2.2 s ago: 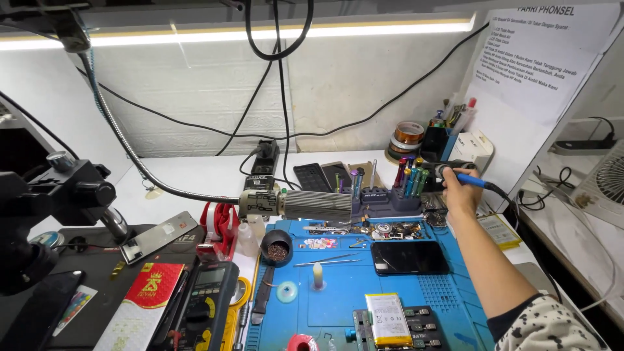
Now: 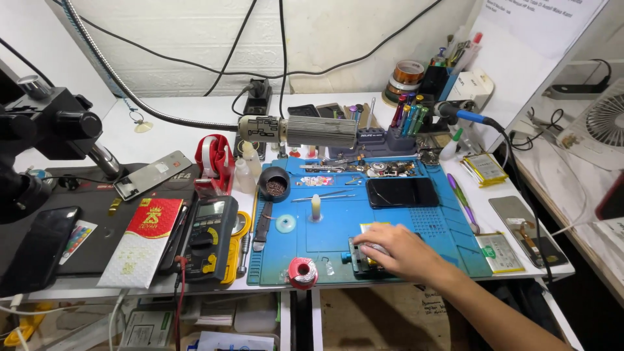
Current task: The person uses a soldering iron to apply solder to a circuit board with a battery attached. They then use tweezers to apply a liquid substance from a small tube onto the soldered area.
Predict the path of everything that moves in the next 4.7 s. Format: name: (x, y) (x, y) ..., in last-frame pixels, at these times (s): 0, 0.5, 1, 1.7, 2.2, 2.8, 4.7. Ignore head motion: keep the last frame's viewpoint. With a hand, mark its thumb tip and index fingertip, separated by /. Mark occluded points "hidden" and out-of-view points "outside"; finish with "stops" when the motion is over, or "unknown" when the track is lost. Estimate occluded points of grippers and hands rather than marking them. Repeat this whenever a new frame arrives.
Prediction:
yellow flux syringe tube: (316, 208) (316, 208) (459, 257) (479, 281) (477, 276) (475, 275) (464, 307)
metal tweezers: (328, 196) (328, 196) (328, 196) (328, 196) (328, 196) (351, 272) hidden
right hand: (361, 249)/(353, 246) (310, 213)/(305, 196) (451, 258)/(472, 229) (446, 276)/(445, 275) (438, 268)/(433, 269) (434, 272)/(431, 272) (417, 304)/(415, 314)

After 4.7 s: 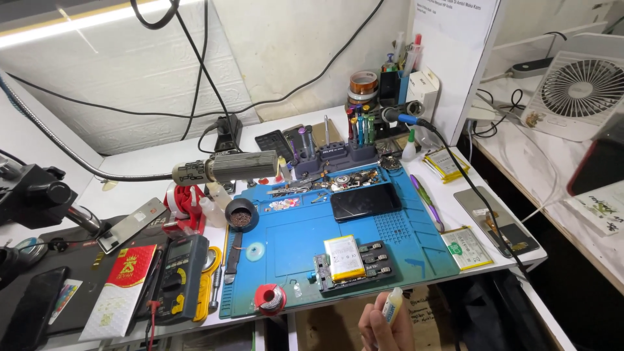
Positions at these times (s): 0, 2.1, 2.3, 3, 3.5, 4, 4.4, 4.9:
yellow flux syringe tube: (391, 307) (408, 274) (404, 270) (386, 267) (385, 272) (387, 276) (392, 278) (390, 283)
metal tweezers: hidden hidden (345, 335) (321, 316) (320, 308) (325, 325) (353, 314) (352, 317)
right hand: (372, 308)/(374, 319) (397, 270)/(391, 275) (397, 273)/(397, 272) (385, 280)/(388, 267) (398, 269)/(404, 253) (403, 267)/(408, 263) (406, 267)/(405, 265) (404, 268)/(403, 270)

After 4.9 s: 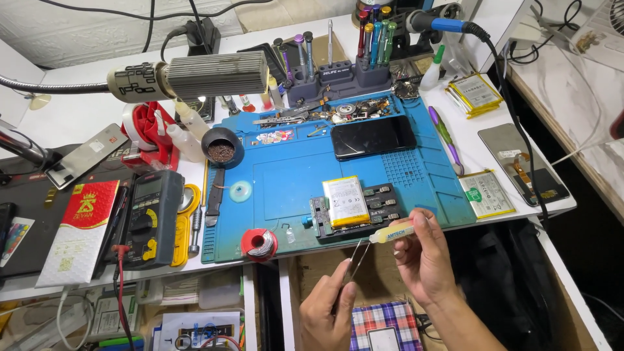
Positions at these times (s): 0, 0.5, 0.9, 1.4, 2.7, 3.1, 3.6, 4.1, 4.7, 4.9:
yellow flux syringe tube: (398, 231) (397, 232) (396, 233) (400, 229) (418, 226) (423, 227) stops
metal tweezers: (353, 267) (353, 267) (353, 267) (351, 266) (342, 257) (339, 258) (335, 256) (341, 255) stops
left hand: (353, 286)/(348, 261) (353, 286)/(348, 260) (353, 286)/(348, 260) (350, 287)/(342, 260) (342, 267)/(344, 261) (341, 265)/(343, 256) (336, 264)/(342, 258) (343, 263)/(347, 259) stops
right hand: (416, 216)/(414, 218) (416, 217)/(413, 217) (415, 218)/(412, 218) (421, 215)/(417, 218) (439, 211)/(430, 214) (445, 210)/(432, 214) stops

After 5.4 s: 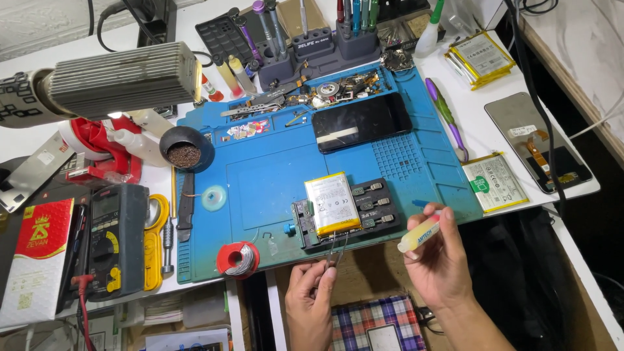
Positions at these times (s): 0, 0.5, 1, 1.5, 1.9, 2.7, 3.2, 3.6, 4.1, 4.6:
yellow flux syringe tube: (420, 233) (420, 234) (419, 233) (411, 237) (408, 243) (407, 246) (408, 246) (411, 244) stops
metal tweezers: (331, 260) (330, 260) (327, 263) (360, 297) (361, 292) (360, 292) (360, 294) (363, 303) (330, 264) (333, 264)
left hand: (331, 270)/(334, 261) (330, 271)/(332, 261) (328, 273)/(331, 266) (360, 305)/(365, 300) (360, 303)/(365, 294) (359, 300)/(359, 293) (359, 301)/(358, 294) (360, 307)/(361, 301) (332, 276)/(335, 266) (334, 274)/(340, 270)
right hand: (447, 211)/(429, 213) (447, 211)/(429, 213) (446, 211)/(429, 213) (436, 214)/(419, 215) (430, 217)/(413, 219) (428, 218)/(411, 221) (429, 218)/(412, 221) (428, 218)/(411, 221) (434, 218)/(418, 219) (433, 217)/(418, 219)

